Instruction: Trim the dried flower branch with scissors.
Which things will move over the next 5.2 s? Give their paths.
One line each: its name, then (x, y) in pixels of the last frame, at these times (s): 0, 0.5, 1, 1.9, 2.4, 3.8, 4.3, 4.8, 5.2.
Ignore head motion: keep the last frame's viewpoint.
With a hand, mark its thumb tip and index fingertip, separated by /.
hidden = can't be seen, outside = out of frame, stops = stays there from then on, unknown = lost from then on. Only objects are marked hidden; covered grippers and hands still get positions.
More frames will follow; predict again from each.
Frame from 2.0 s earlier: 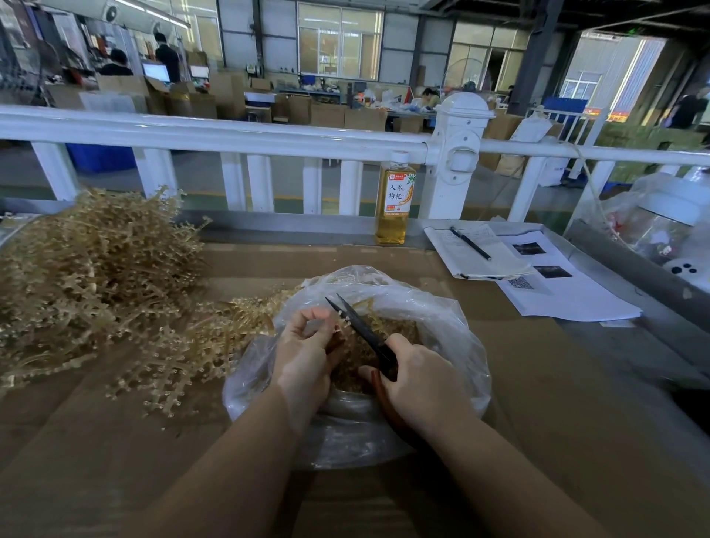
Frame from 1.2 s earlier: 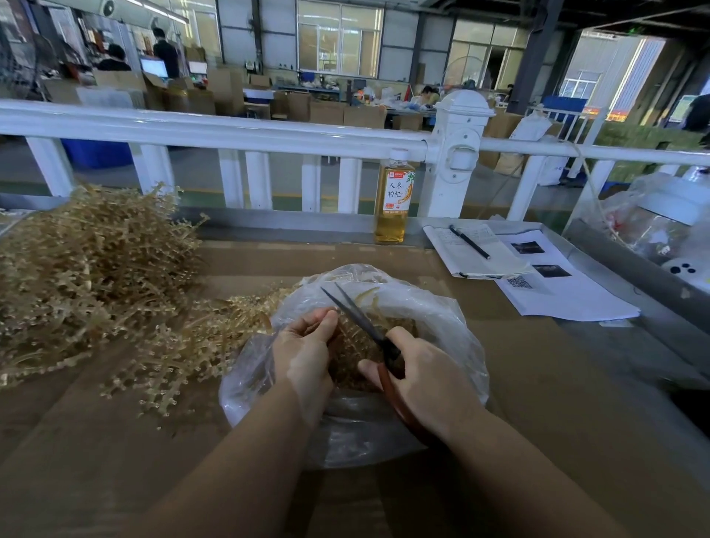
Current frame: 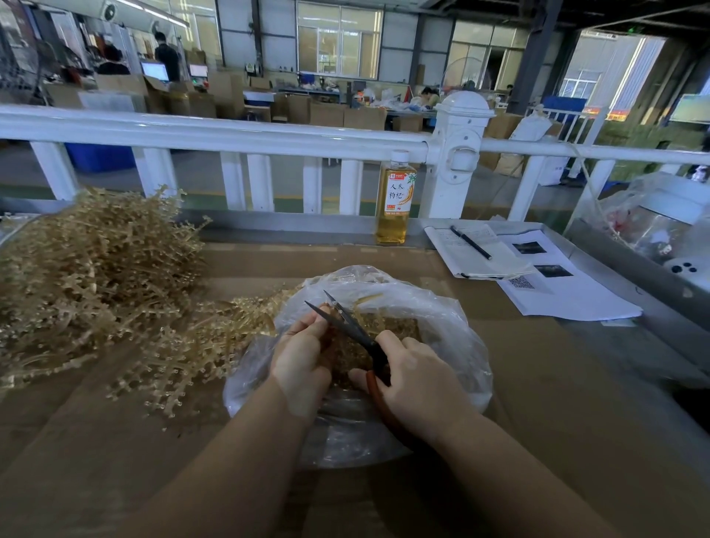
red-handled scissors: (376, 354) (377, 353) (383, 352) (372, 348) (373, 349) (389, 359) stops
left hand: (326, 316)/(331, 306) (327, 320)/(332, 309) (346, 329)/(339, 313) (341, 327)/(325, 323) (344, 324)/(334, 314) (327, 328)/(331, 327) (329, 330)/(331, 326) (323, 323)/(314, 321) (323, 316)/(313, 319)
right hand: (348, 367)/(375, 354) (350, 363)/(373, 339) (356, 357)/(377, 345) (345, 354)/(369, 337) (343, 352)/(367, 346) (364, 375)/(374, 349) (364, 378)/(374, 348) (361, 371)/(374, 350) (357, 368)/(378, 361)

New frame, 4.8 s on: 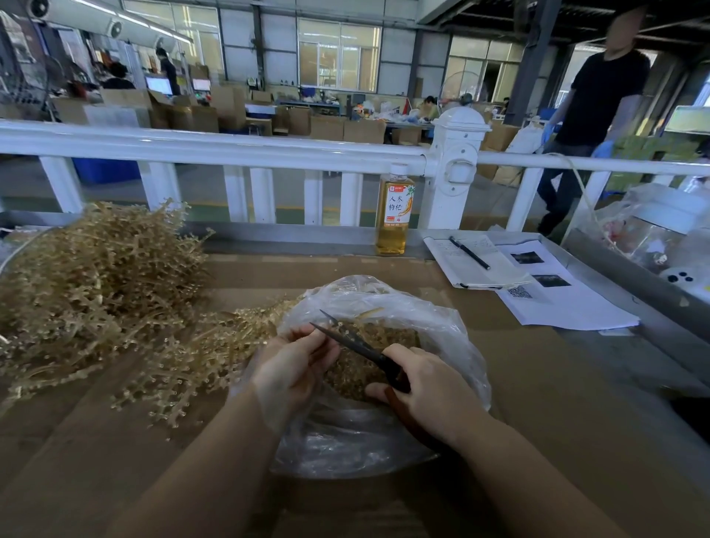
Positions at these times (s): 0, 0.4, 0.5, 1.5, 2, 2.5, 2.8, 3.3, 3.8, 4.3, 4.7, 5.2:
red-handled scissors: (389, 369) (387, 367) (386, 367) (382, 369) (374, 368) (371, 368) (372, 367) (371, 364) (370, 361) (373, 363) stops
left hand: (324, 334)/(315, 332) (324, 327)/(314, 330) (325, 326)/(314, 329) (333, 334)/(332, 322) (329, 339)/(333, 323) (334, 336)/(337, 320) (332, 336)/(332, 325) (335, 341)/(338, 323) (337, 339)/(336, 329) (334, 339)/(335, 327) (337, 337)/(338, 327) (341, 341)/(345, 328)
right hand: (362, 381)/(374, 360) (358, 379)/(378, 371) (358, 378)/(378, 371) (356, 378)/(375, 360) (350, 377)/(370, 354) (348, 372)/(367, 356) (346, 376)/(369, 365) (346, 371)/(368, 358) stops

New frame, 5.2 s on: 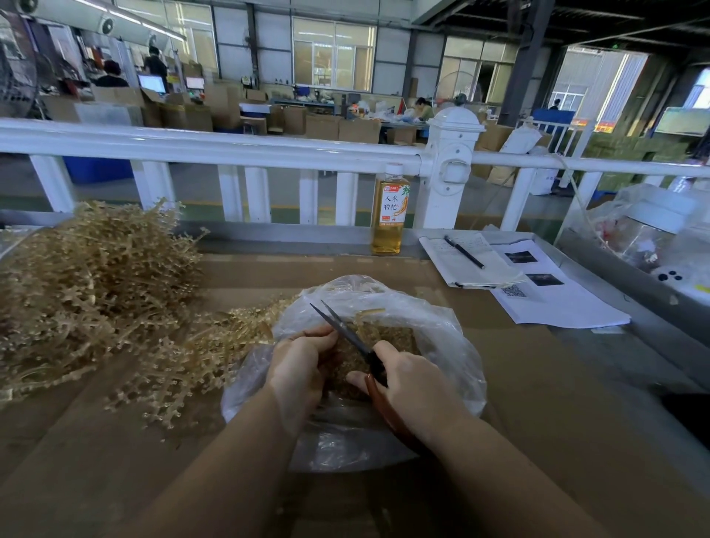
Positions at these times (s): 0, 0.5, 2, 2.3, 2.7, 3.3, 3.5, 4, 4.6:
red-handled scissors: (374, 362) (385, 338) (394, 315) (390, 318) (386, 354) (384, 358) stops
small golden dried flower branch: (338, 331) (347, 333) (343, 327) (328, 323) (316, 320) (321, 323) stops
left hand: (337, 340)/(341, 328) (336, 333)/(340, 323) (379, 345)/(369, 340) (356, 331)/(349, 325) (345, 330)/(333, 325) (343, 333)/(337, 325) (346, 334)/(342, 325) (345, 336)/(344, 327) (350, 334)/(347, 330)
right hand: (345, 369)/(371, 365) (359, 341)/(369, 337) (371, 327)/(373, 307) (360, 322)/(372, 320) (360, 360)/(377, 351) (358, 367)/(375, 352) (357, 365)/(376, 355) stops

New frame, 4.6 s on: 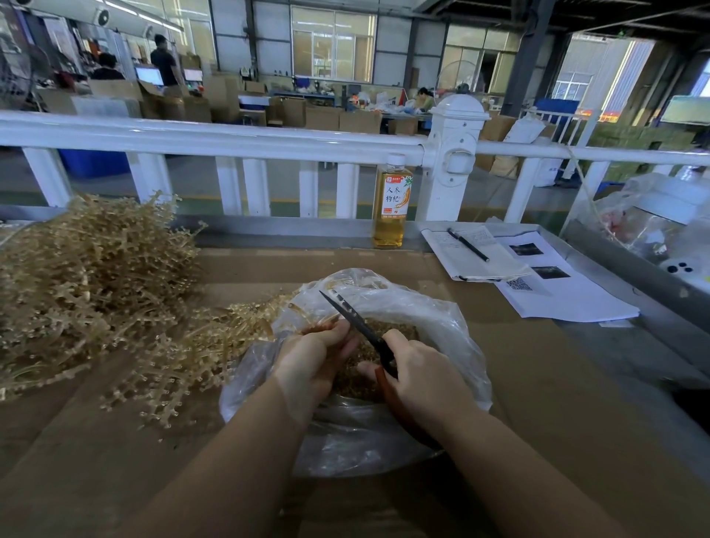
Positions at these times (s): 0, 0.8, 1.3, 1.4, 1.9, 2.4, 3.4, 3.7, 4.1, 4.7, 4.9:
left hand: (352, 330)/(349, 325) (345, 321)/(344, 315) (352, 323)/(354, 322) (353, 325)/(354, 321) (344, 317)/(343, 319) (350, 314)/(356, 316) (338, 322)/(337, 315) (340, 318)/(337, 313) (341, 319)/(335, 317) (338, 321)/(335, 320) (340, 320)/(340, 313)

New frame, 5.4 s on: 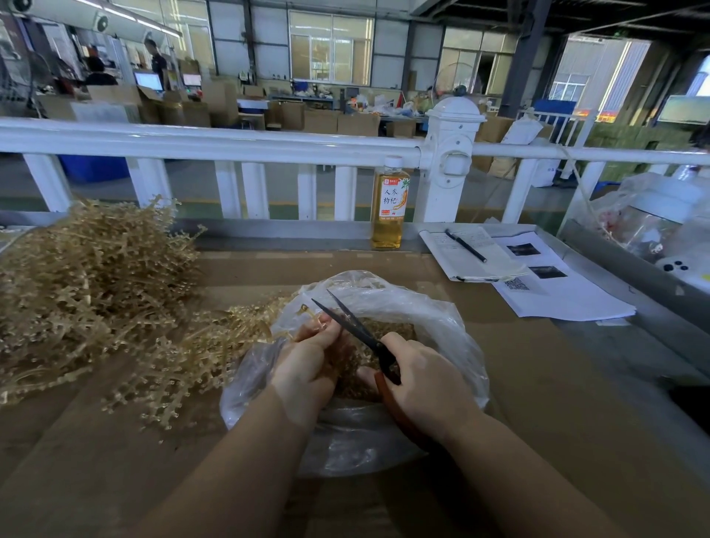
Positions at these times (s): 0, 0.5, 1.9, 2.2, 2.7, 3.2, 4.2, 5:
small golden dried flower branch: (318, 314) (321, 315) (321, 318) (321, 318) (323, 317) (327, 302) (310, 304) (307, 308)
left hand: (343, 328)/(332, 324) (345, 328)/(325, 327) (349, 326)/(333, 325) (349, 326)/(335, 325) (353, 331)/(337, 327) (346, 315)/(344, 312) (331, 326)/(322, 319) (333, 327)/(329, 320)
right hand: (357, 367)/(380, 360) (359, 365)/(380, 361) (360, 364)/(381, 365) (359, 365)/(381, 363) (356, 361)/(380, 362) (358, 353)/(378, 354) (352, 361)/(369, 354) (351, 367)/(378, 362)

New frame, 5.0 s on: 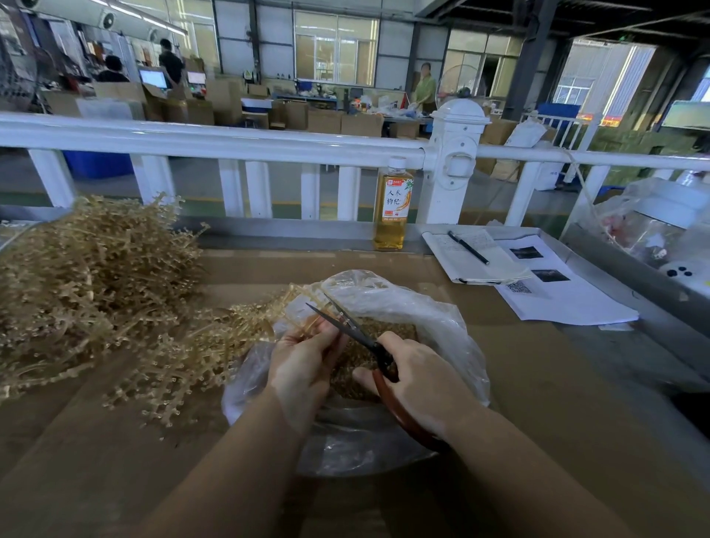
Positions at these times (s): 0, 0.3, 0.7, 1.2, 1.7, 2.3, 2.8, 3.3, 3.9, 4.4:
small golden dried flower branch: (309, 307) (310, 308) (312, 310) (312, 307) (313, 306) (323, 310) (328, 312) (332, 315) (334, 317) (337, 318)
left hand: (335, 327)/(331, 320) (339, 327)/(335, 317) (343, 328)/(338, 319) (342, 335)/(341, 319) (346, 334)/(345, 321) (331, 337)/(341, 316) (330, 317)/(336, 314) (333, 325)/(326, 323) (338, 328)/(335, 329) (344, 328)/(346, 324)
right hand: (353, 367)/(380, 363) (356, 362)/(377, 362) (359, 368)/(378, 361) (359, 374)/(385, 370) (358, 373)/(382, 365) (357, 374)/(384, 367) (364, 373)/(386, 366) (356, 366)/(376, 346) (350, 361)/(370, 350) (346, 360)/(372, 354)

